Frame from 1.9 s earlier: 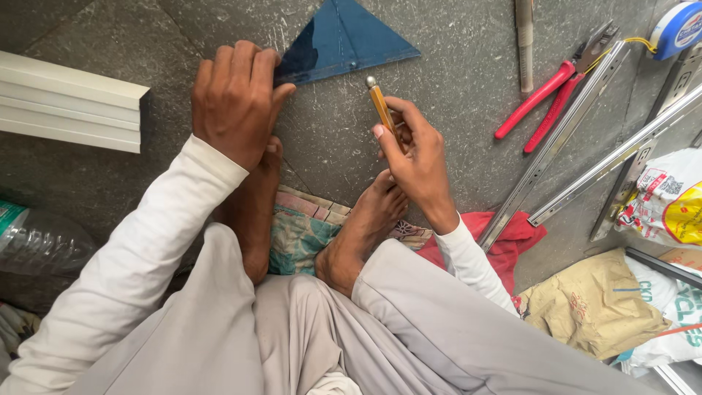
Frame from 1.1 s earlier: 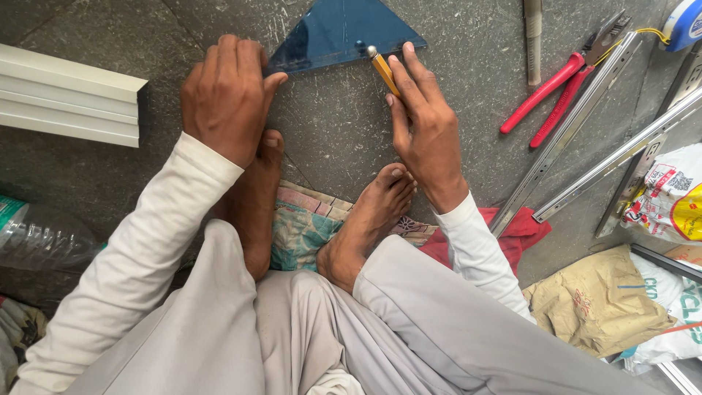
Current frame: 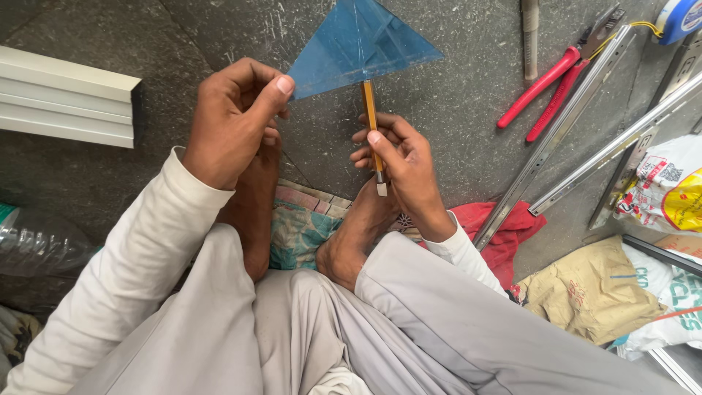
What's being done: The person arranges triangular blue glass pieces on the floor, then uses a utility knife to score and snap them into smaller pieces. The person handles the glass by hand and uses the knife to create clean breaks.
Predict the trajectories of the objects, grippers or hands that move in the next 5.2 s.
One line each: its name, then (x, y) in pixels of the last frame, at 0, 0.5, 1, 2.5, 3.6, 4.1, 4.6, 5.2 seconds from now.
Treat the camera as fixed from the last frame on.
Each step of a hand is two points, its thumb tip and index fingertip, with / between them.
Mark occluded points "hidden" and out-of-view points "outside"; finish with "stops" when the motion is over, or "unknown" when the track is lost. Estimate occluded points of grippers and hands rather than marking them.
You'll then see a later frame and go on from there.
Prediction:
triangular blue glass piece: (360, 49) (368, 56) (372, 58) (376, 62) (377, 66) (368, 55) (364, 59) (344, 60)
left hand: (286, 82)/(286, 94) (294, 87)/(293, 98) (297, 91)/(296, 102) (299, 95)/(298, 104) (301, 99)/(300, 107) (291, 88)/(291, 97) (290, 91)/(290, 101) (292, 90)/(284, 108)
right hand: (374, 133)/(365, 118) (379, 139)/(367, 118) (388, 137)/(375, 115) (394, 134)/(380, 111) (393, 129)/(381, 104) (393, 137)/(382, 118) (390, 138)/(384, 118) (379, 139)/(383, 119)

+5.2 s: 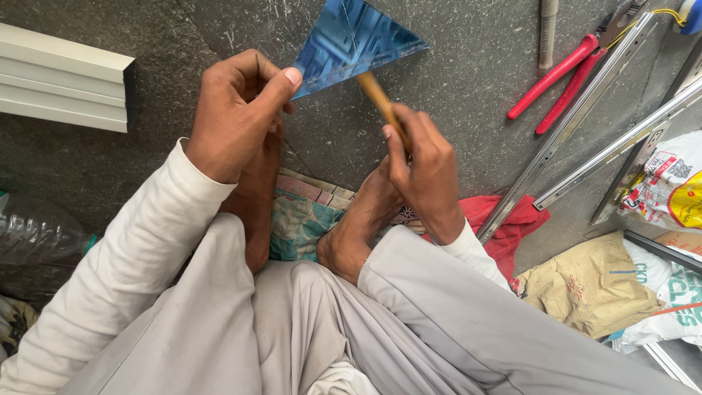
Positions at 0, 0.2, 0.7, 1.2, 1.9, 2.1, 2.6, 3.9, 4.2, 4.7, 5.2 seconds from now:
yellow-handled glass cutter: (387, 112) (378, 122) (381, 113) (372, 118) (370, 117) (368, 120) (370, 119) (371, 121) (372, 120) (371, 119) (362, 117)
triangular blue glass piece: (351, 44) (350, 43) (352, 41) (353, 42) (360, 45) (361, 45) (361, 48) (364, 51) (362, 44) (327, 58) (305, 52)
left hand: (295, 75)/(286, 94) (295, 75)/(286, 94) (295, 83)/(285, 100) (290, 90)/(291, 88) (285, 96)/(292, 89) (287, 99)/(293, 89) (288, 99)/(294, 90) (288, 101)/(295, 91) (287, 97)/(294, 91) (287, 92)/(292, 88) (269, 85)/(273, 86)
right hand: (385, 129)/(389, 108) (381, 133)/(386, 112) (382, 131)/(384, 114) (375, 142)/(362, 127) (373, 147)/(359, 125) (372, 149)/(358, 128) (370, 149)/(359, 128) (374, 149)/(361, 132) (375, 149)/(362, 133) (375, 147)/(362, 131) (372, 146)/(367, 129)

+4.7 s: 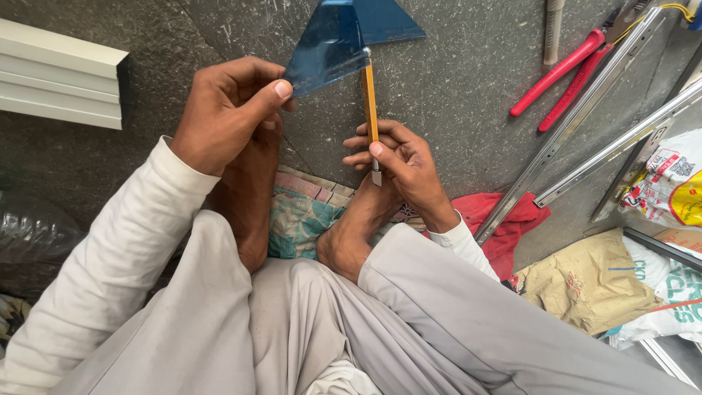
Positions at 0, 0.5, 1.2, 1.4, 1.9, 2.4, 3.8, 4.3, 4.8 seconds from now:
yellow-handled glass cutter: (372, 115) (363, 113) (336, 121) stops
triangular blue glass piece: (327, 53) (305, 46) (295, 43) (296, 44) (294, 44) (297, 46) (308, 42) (325, 48) (364, 94)
small triangular blue glass half: (384, 22) (384, 22) (384, 22) (373, 25) (371, 28) (365, 32) hidden hidden hidden
left hand: (287, 88)/(291, 84) (268, 80)/(272, 82) (260, 80)/(261, 79) (262, 80)/(263, 79) (261, 82)/(262, 79) (259, 72)/(271, 79) (299, 89)/(286, 86) (297, 97)/(297, 91) (276, 73)/(322, 82)
right hand: (375, 143)/(362, 127) (373, 143)/(368, 125) (406, 48)/(424, 19) (408, 42)/(418, 20) (403, 51)/(417, 36) (381, 65)/(405, 30) (343, 90)/(381, 39) (363, 116)/(354, 97) (364, 125)/(358, 114)

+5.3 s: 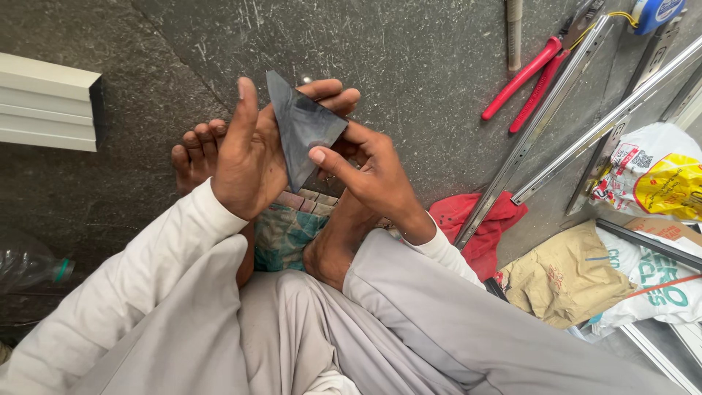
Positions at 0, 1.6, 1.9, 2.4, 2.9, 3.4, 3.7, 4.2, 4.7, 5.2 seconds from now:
triangular blue glass piece: (303, 125) (288, 120) (291, 122) (296, 131) (297, 119) (293, 119) (292, 122) (295, 125) (292, 115) (293, 118)
dark blue glass triangle: hidden hidden hidden (349, 133) (352, 97) (331, 129) (340, 119) (359, 125) (341, 131) (308, 120)
left hand: (230, 76)/(332, 84) (238, 96)/(309, 76) (232, 91)/(312, 76) (229, 68)/(327, 90) (235, 81)/(323, 78) (239, 82)/(325, 79) (242, 80)/(324, 77) (238, 81)/(326, 75) (245, 81)/(327, 81) (253, 93)/(315, 92)

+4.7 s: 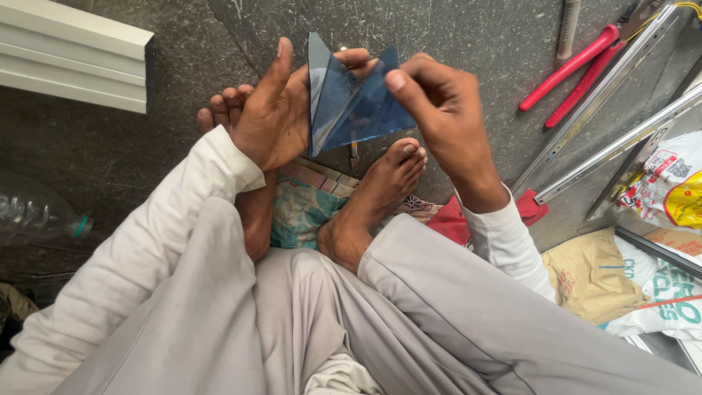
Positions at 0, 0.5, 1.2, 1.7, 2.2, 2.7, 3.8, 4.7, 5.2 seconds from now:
triangular blue glass piece: (321, 88) (321, 92) (324, 93) (325, 94) (330, 93) (327, 95) (324, 98) (318, 110) (324, 115)
dark blue glass triangle: (371, 110) (337, 95) (332, 96) (331, 93) (334, 94) (330, 97) (326, 99) (320, 110) (326, 115)
left hand: (277, 46)/(360, 55) (285, 60)/(345, 66) (337, 111)/(353, 75) (336, 114)/(350, 63) (334, 109)/(356, 70) (332, 104)/(354, 70) (329, 103)/(351, 75) (322, 109)/(346, 86) (326, 119)/(350, 92)
right hand: (392, 78)/(392, 95) (341, 80)/(354, 56) (336, 88)/(348, 53) (354, 71)/(349, 41) (389, 71)/(382, 49) (399, 79)/(391, 61) (386, 98)/(392, 60) unknown

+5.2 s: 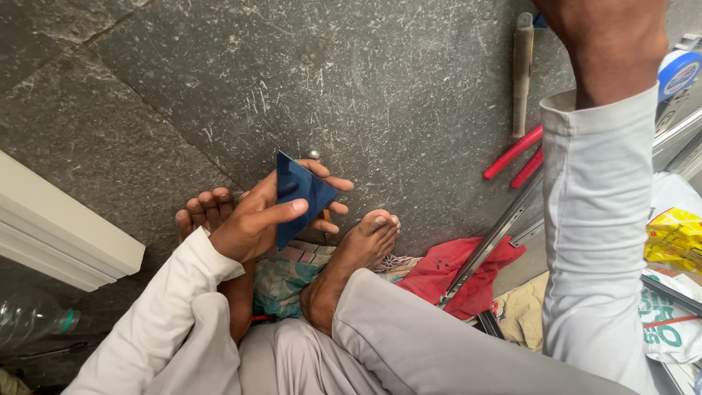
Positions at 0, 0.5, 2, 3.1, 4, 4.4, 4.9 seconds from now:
triangular blue glass piece: (299, 195) (297, 192) (306, 206) (305, 193) (302, 184) (306, 101) (263, 76)
narrow blue glass strip: hidden hidden hidden outside (513, 37) (364, 87) (275, 92)
left hand: (301, 203)/(325, 169) (294, 189)/(323, 164) (318, 230)/(335, 192) (317, 195)/(336, 159) (302, 185)/(327, 153) (278, 88)/(324, 47) (276, 86)/(285, 22)

